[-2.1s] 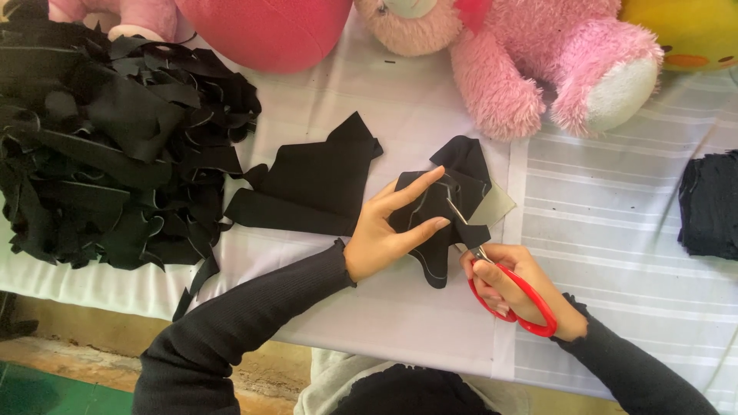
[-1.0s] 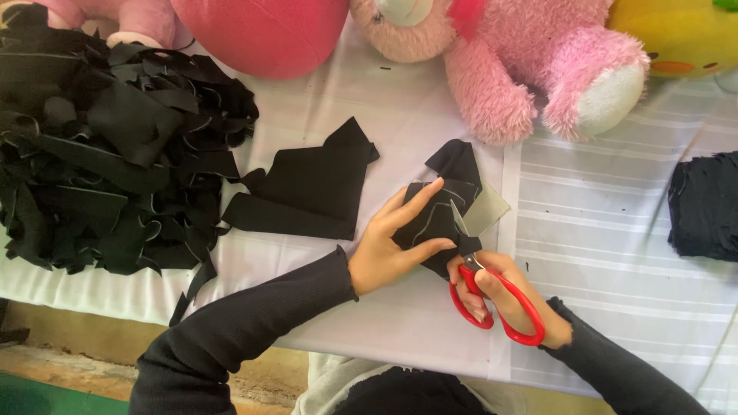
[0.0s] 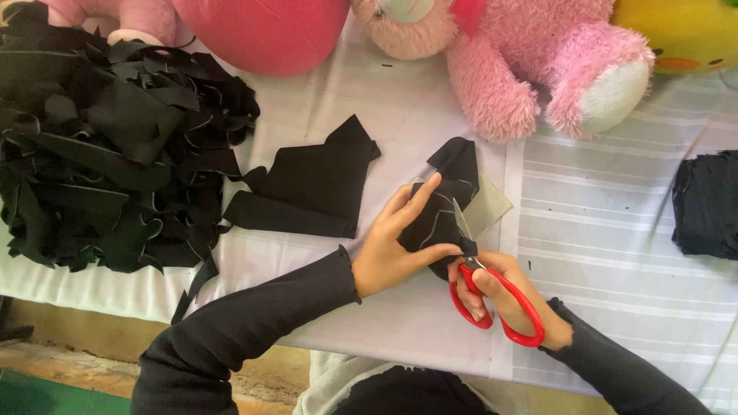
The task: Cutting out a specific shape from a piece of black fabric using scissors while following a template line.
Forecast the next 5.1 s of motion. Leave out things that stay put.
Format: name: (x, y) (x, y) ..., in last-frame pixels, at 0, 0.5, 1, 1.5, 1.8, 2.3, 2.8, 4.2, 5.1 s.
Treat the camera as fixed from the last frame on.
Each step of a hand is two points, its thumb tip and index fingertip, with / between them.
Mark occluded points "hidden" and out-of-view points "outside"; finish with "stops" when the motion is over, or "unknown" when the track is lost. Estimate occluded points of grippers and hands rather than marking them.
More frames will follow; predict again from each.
red-handled scissors: (476, 269) (477, 269) (475, 268) (476, 268) (476, 266) (481, 269) (485, 267) (501, 254) (491, 256)
black fabric piece with white outline: (439, 225) (439, 224) (440, 224) (440, 224) (441, 223) (430, 225) (430, 232) (427, 220) (416, 205)
left hand: (456, 250)/(436, 175) (457, 249)/(435, 175) (457, 251)/(436, 176) (450, 236)/(436, 176) (451, 239)/(435, 177) (432, 227)/(439, 176) (433, 246)/(456, 195) (442, 234)/(441, 180) (431, 204)/(431, 176)
right hand: (473, 268)/(453, 287) (476, 263)/(457, 286) (474, 265)/(456, 287) (475, 263)/(455, 285) (475, 262)/(455, 285) (479, 286)/(453, 287) (479, 281)/(463, 287) (489, 259)/(484, 274) (482, 267)/(473, 275)

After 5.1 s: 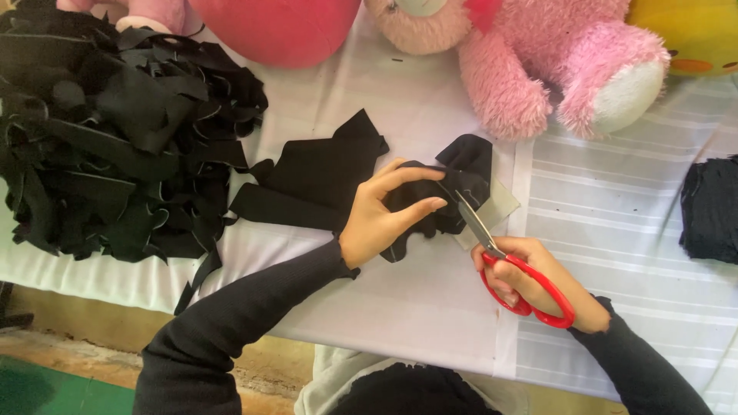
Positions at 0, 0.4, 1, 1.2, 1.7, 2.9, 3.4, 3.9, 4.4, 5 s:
red-handled scissors: (498, 255) (495, 268) (497, 269) (499, 268) (497, 270) (506, 267) (507, 267) (508, 267) (505, 271) (497, 274)
black fabric piece with white outline: (426, 202) (428, 210) (432, 210) (432, 214) (429, 215) (426, 218) (427, 213) (429, 214) (428, 216) (428, 232)
left hand: (441, 201)/(441, 173) (441, 221)/(451, 182) (442, 217)/(452, 198) (449, 228)/(459, 202) (444, 232)/(459, 186) (436, 207)/(453, 199) (437, 223)/(455, 183) (438, 232)/(456, 173) (441, 232)/(459, 178) (446, 258)/(474, 200)
right hand: (490, 265)/(479, 274) (496, 289)/(463, 281) (486, 286)/(476, 286) (484, 283)/(481, 287) (478, 285)/(477, 284) (482, 276)/(493, 284) (484, 276)/(489, 287) (486, 273)/(489, 286) (509, 283)/(487, 297) (492, 301)/(481, 296)

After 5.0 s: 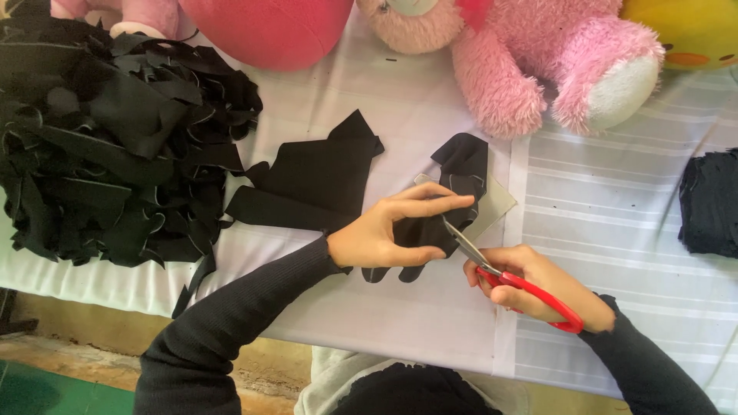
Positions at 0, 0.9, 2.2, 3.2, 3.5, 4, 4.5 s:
black fabric piece with white outline: (423, 231) (423, 226) (424, 222) (424, 216) (422, 213) (427, 228) (428, 227)
left hand: (442, 257)/(468, 197) (442, 240)/(463, 205) (441, 225)/(459, 199) (440, 222)/(449, 178) (441, 219)/(447, 167) (449, 242)/(460, 174) (452, 247)/(451, 159)
right hand: (488, 300)/(479, 294) (491, 288)/(478, 290) (476, 273)/(480, 289) (469, 256)/(470, 282) (484, 261)/(463, 286) (475, 273)/(465, 291) (475, 274)/(463, 289)

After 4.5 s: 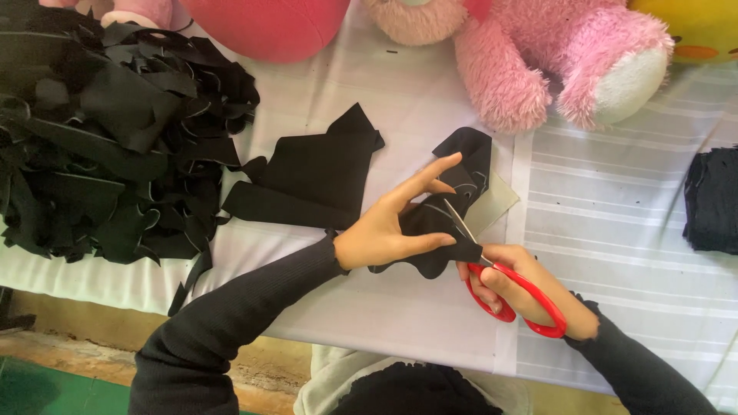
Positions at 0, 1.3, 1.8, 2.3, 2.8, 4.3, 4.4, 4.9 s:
black fabric piece with white outline: (430, 225) (435, 201) (432, 198) (434, 198) (429, 199) (425, 195) stops
left hand: (454, 245)/(454, 154) (443, 214)/(443, 179) (442, 211)/(454, 202) (441, 211)/(450, 179) (438, 215)/(447, 181) (439, 212)/(444, 170) (439, 212)/(443, 170) (435, 208)/(437, 163)
right hand: (477, 273)/(464, 287) (487, 253)/(469, 269) (482, 255)/(470, 279) (479, 252)/(470, 276) (484, 275)/(468, 288) (478, 263)/(475, 281) (477, 261)/(475, 280) (487, 276)/(471, 288)

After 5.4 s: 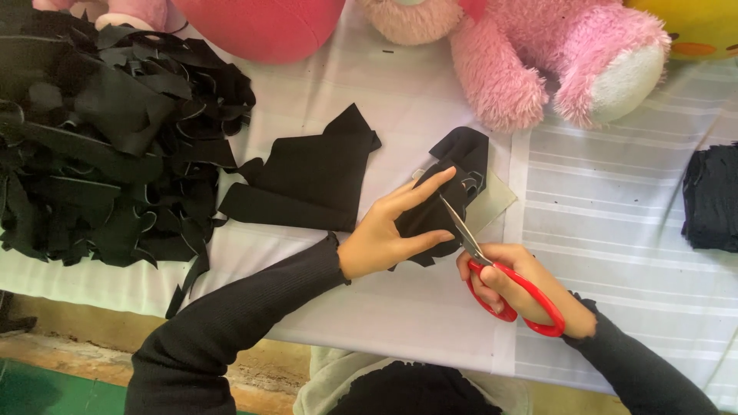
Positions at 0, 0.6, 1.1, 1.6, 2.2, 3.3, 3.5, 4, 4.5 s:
left hand: (450, 238)/(451, 170) (450, 237)/(447, 164) (438, 216)/(444, 191) (446, 234)/(451, 184) (449, 231)/(446, 169) (448, 233)/(447, 173) (449, 233)/(446, 172) (440, 218)/(444, 170) (445, 230)/(449, 168)
right hand: (476, 271)/(464, 287) (472, 260)/(470, 282) (468, 274)/(469, 290) (474, 272)/(465, 283) (470, 275)/(464, 286) (467, 263)/(470, 285) (467, 260)/(472, 285) (465, 259)/(477, 285) (485, 273)/(466, 288)

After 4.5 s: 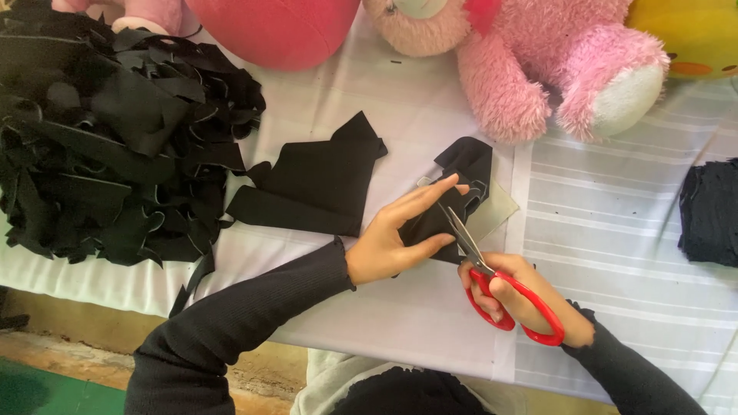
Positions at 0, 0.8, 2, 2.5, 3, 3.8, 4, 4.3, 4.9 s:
red-handled scissors: (485, 271) (483, 274) (489, 260) (497, 248) (493, 249) (487, 261) (486, 259) (485, 261) (492, 265)
black fabric piece with white outline: (437, 225) (441, 232) (443, 220) (433, 193) (427, 195) (430, 208) (435, 216) (434, 225) (434, 226)
left hand: (450, 237)/(456, 177) (456, 248)/(445, 163) (455, 241)/(453, 231) (418, 197)/(421, 178) (431, 203)/(404, 157) (447, 221)/(437, 205) (443, 215)/(431, 213) (441, 218)/(427, 200) (440, 212)/(435, 181)
right hand: (489, 280)/(470, 294) (488, 284)/(466, 296) (477, 263)/(474, 283) (485, 249)/(478, 275) (482, 249)/(472, 276) (473, 260)/(475, 288) (473, 259)/(471, 283) (475, 262)/(468, 287) (490, 279)/(473, 285)

